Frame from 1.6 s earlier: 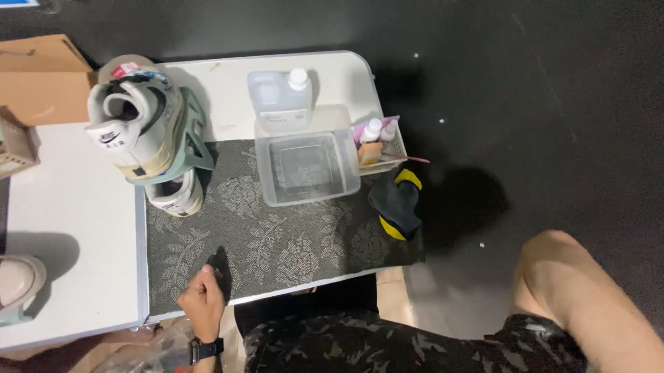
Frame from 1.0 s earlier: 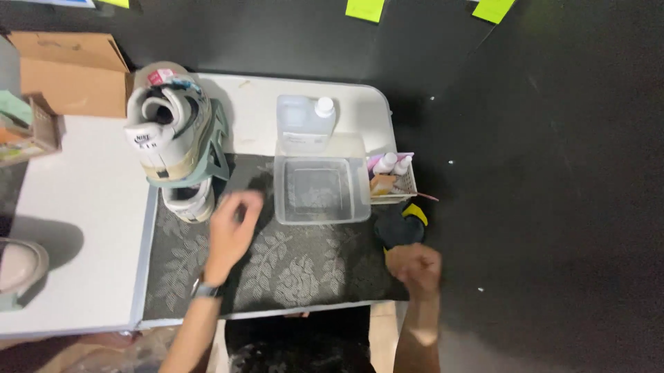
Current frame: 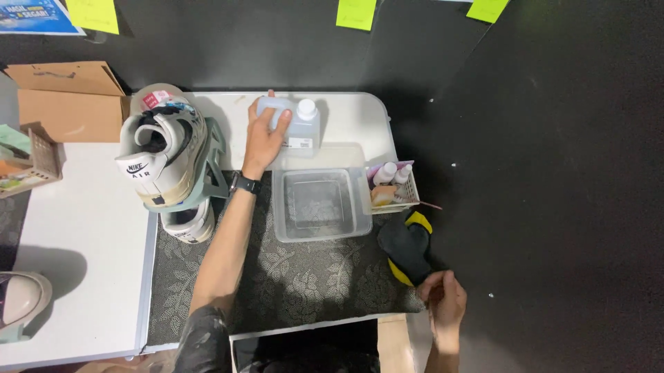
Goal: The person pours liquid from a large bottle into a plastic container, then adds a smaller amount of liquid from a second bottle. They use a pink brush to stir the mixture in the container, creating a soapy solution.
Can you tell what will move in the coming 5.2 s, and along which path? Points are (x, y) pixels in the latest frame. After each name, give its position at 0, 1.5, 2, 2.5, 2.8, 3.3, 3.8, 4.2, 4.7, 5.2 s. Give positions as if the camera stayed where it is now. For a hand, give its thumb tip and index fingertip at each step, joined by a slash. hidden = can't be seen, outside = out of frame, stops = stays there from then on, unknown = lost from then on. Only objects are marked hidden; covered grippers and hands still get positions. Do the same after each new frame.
large translucent shoe cleaner jug: (292, 126) (240, 274) (237, 270) (237, 271) (236, 270) (237, 270) (237, 273) (239, 271) stops
white jug screw cap: (307, 108) (260, 268) stops
left hand: (286, 111)/(288, 102) (239, 278)/(223, 260) (211, 265)/(215, 256) (208, 268)/(213, 257) (208, 269)/(213, 256) (207, 271)/(214, 255) (228, 278)/(207, 260) (271, 280)/(250, 262) (271, 284)/(253, 258) (265, 283)/(254, 257)
right hand: (450, 272)/(427, 285) (269, 292)/(280, 261) (241, 281)/(264, 257) (254, 289)/(253, 257) (253, 283)/(259, 259) (258, 295)/(247, 250) (249, 288)/(256, 255) stops

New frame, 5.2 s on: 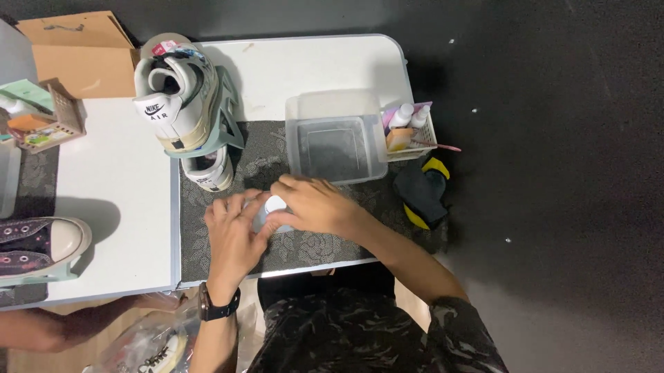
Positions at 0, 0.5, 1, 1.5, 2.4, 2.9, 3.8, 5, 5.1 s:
large translucent shoe cleaner jug: (260, 213) (262, 216) (265, 214) (260, 213) (259, 213) (257, 203) (286, 109) stops
white jug screw cap: (275, 205) (282, 192) (323, 197) (336, 201) (339, 205) (341, 190) (344, 116) (336, 116) (336, 117)
left hand: (281, 222)/(269, 199) (281, 224)/(269, 199) (290, 222)/(271, 195) (246, 214)/(232, 202) (232, 189)/(238, 198) (221, 167)/(230, 186) (273, 63)/(267, 78) (275, 94)/(271, 83) (276, 95)/(272, 83)
right hand: (269, 222)/(274, 196) (291, 202)/(276, 176) (325, 202)/(322, 186) (348, 204)/(330, 194) (344, 211)/(345, 195) (338, 205)/(339, 179) (339, 133)/(348, 107) (330, 131)/(338, 109) (330, 131)/(338, 109)

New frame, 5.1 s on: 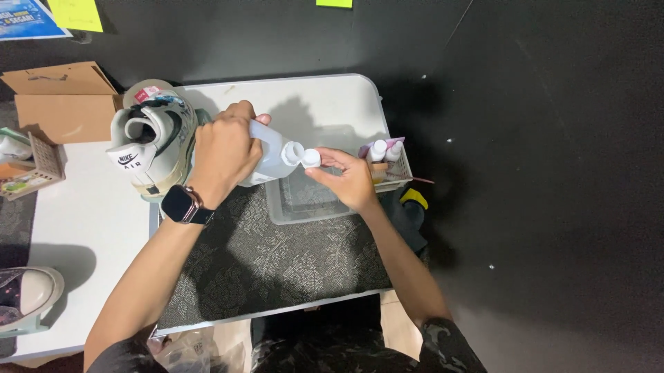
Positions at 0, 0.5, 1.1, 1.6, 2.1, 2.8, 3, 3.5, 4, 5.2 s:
large translucent shoe cleaner jug: (265, 154) (268, 156) (269, 158) (271, 159) (272, 160) (261, 162) (253, 160) (228, 168) (213, 204) (231, 247)
white jug screw cap: (310, 157) (312, 159) (312, 162) (312, 163) (313, 165) (311, 162) (314, 159) (313, 163) (315, 173) (315, 170)
left hand: (251, 139)/(247, 127) (255, 141)/(251, 128) (258, 144)/(255, 128) (260, 145)/(258, 128) (260, 146)/(260, 128) (244, 145)/(241, 135) (237, 124)/(231, 133) (187, 130)/(192, 147) (164, 173)/(175, 189) (192, 243)/(200, 244)
right hand: (305, 171)/(313, 149) (308, 173)/(314, 152) (310, 175)/(314, 155) (310, 177)/(313, 156) (309, 178)/(314, 156) (309, 176)/(313, 155) (308, 173)/(316, 151) (311, 175)/(319, 155) (315, 182)/(318, 166) (318, 176)/(310, 165)

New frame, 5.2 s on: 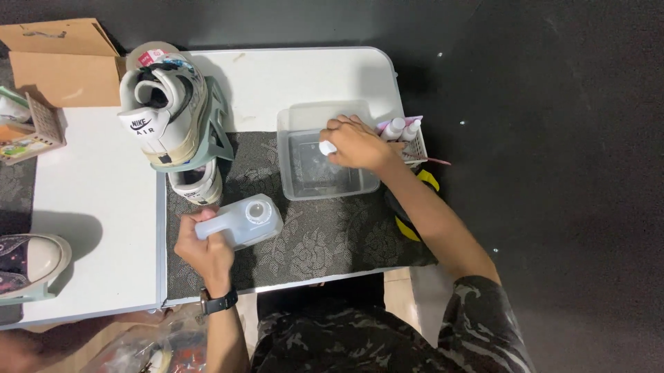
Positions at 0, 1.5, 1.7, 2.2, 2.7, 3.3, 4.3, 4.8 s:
large translucent shoe cleaner jug: (244, 223) (273, 223) (270, 221) (269, 227) stops
white jug screw cap: (328, 147) (321, 142) (331, 154) (328, 151) (306, 196) (287, 219) stops
left hand: (205, 216)/(213, 218) (242, 212)/(249, 219) (242, 211)/(248, 218) (242, 216)/(247, 215) (246, 220)/(247, 217) (243, 212)/(247, 213) stops
right hand: (331, 154)/(323, 142) (317, 157)/(320, 142) (323, 166)/(328, 156) (326, 158)/(332, 144) (306, 202)/(304, 183) (287, 229)/(281, 213) (286, 234)/(280, 208) (276, 229)/(297, 212)

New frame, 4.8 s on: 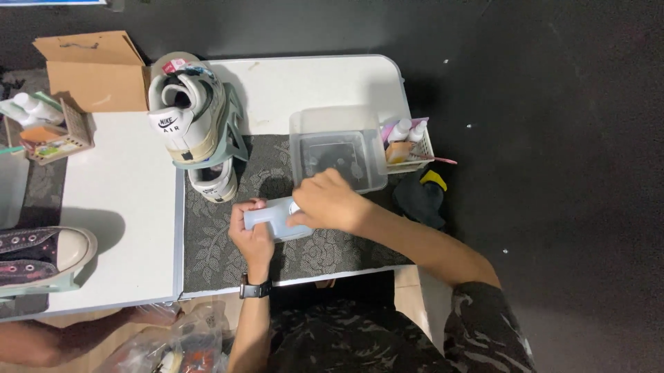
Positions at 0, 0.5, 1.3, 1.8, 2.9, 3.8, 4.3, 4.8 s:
large translucent shoe cleaner jug: (279, 220) (278, 220) (272, 219) (308, 56) (317, 83) stops
white jug screw cap: (295, 208) (294, 213) (304, 209) (325, 12) (332, 64) (337, 66) stops
dark gray and yellow cloth: (421, 197) (421, 197) (421, 197) (421, 197) (421, 197) (421, 205) (414, 200) (414, 216)
left hand: (254, 206)/(260, 206) (255, 204)/(261, 207) (244, 201)/(250, 200) (268, 7)/(258, 32) (303, 71)/(295, 62) (289, 217)/(291, 213) (272, 233)/(273, 233) (268, 235)/(269, 233)
right hand: (288, 219)/(308, 205) (303, 217)/(309, 211) (305, 225)/(308, 198) (361, 54)/(403, 70) (364, 169)/(367, 161) (397, 214)/(409, 219) (387, 213)/(402, 214) (416, 128)/(424, 133)

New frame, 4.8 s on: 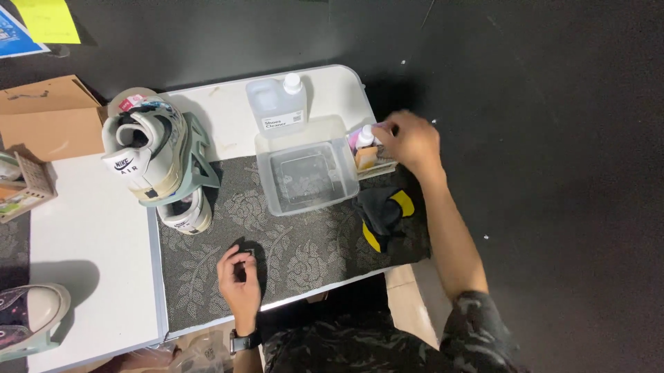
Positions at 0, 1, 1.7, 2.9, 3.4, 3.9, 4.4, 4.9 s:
small white bottle with blue label: (365, 139) (322, 179) (263, 210) (298, 227) (303, 228) stops
left hand: (249, 260)/(250, 257) (306, 214)/(292, 185) (241, 198)/(245, 181) (269, 215)/(283, 177) (275, 218)/(288, 177) stops
right hand: (377, 133)/(386, 137) (326, 164)/(336, 154) (357, 205)/(341, 203) (290, 268)/(319, 258) stops

